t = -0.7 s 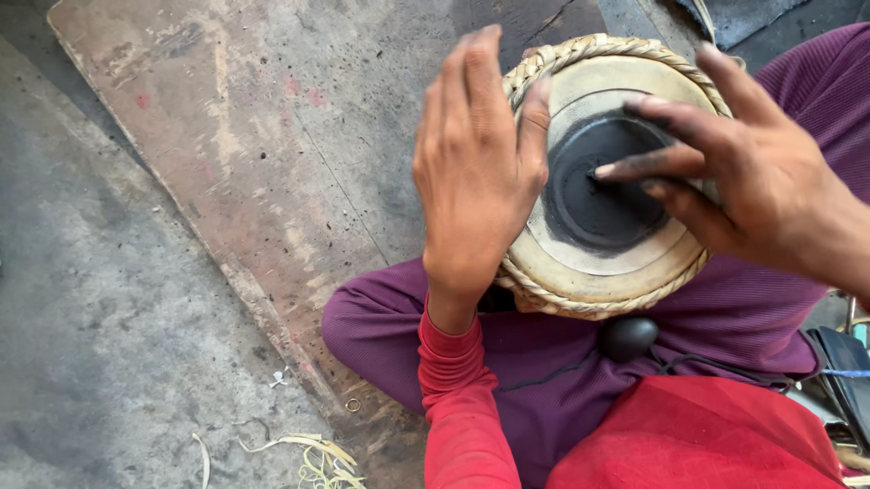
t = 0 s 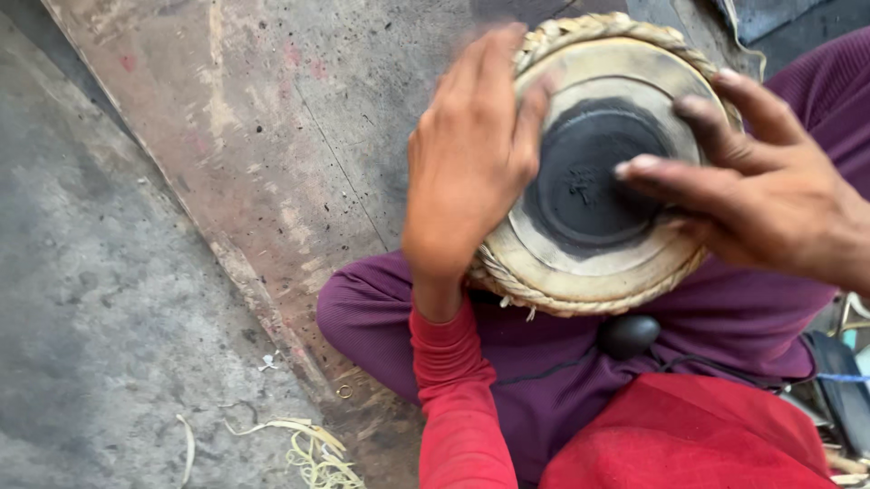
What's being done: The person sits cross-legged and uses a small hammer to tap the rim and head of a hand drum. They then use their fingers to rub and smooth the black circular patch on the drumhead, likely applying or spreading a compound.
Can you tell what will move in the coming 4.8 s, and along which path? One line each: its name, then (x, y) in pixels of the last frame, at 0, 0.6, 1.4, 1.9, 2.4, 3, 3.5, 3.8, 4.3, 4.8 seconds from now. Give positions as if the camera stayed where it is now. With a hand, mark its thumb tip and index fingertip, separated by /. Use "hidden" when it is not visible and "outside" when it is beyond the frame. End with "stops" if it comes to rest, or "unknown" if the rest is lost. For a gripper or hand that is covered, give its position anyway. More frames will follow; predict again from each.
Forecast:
left hand: (535, 70)/(496, 30) (543, 65)/(524, 27) (544, 62)/(521, 34) stops
right hand: (667, 207)/(643, 167) (654, 232)/(605, 211) (641, 215)/(603, 183) (638, 225)/(596, 200) (634, 236)/(600, 205) (644, 233)/(609, 202) (635, 202)/(600, 170) (642, 225)/(610, 198) (627, 205)/(600, 180) (624, 242)/(596, 228)

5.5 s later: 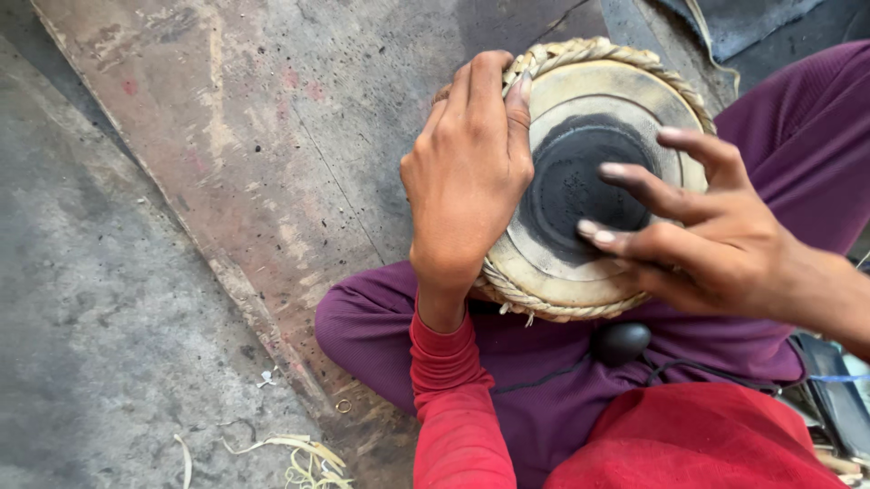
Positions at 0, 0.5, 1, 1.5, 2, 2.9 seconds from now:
hand drum with black patch and braided rim: (591, 182) (586, 181) (560, 193) (569, 193) stops
left hand: (519, 92)/(504, 64) (510, 90)/(496, 66) (437, 94)/(405, 74) (519, 103)/(506, 62) stops
right hand: (608, 251)/(593, 233) (614, 189)/(596, 162) (634, 163)/(626, 112) (612, 246)/(566, 232) (624, 258)/(591, 228) (604, 260)/(570, 249)

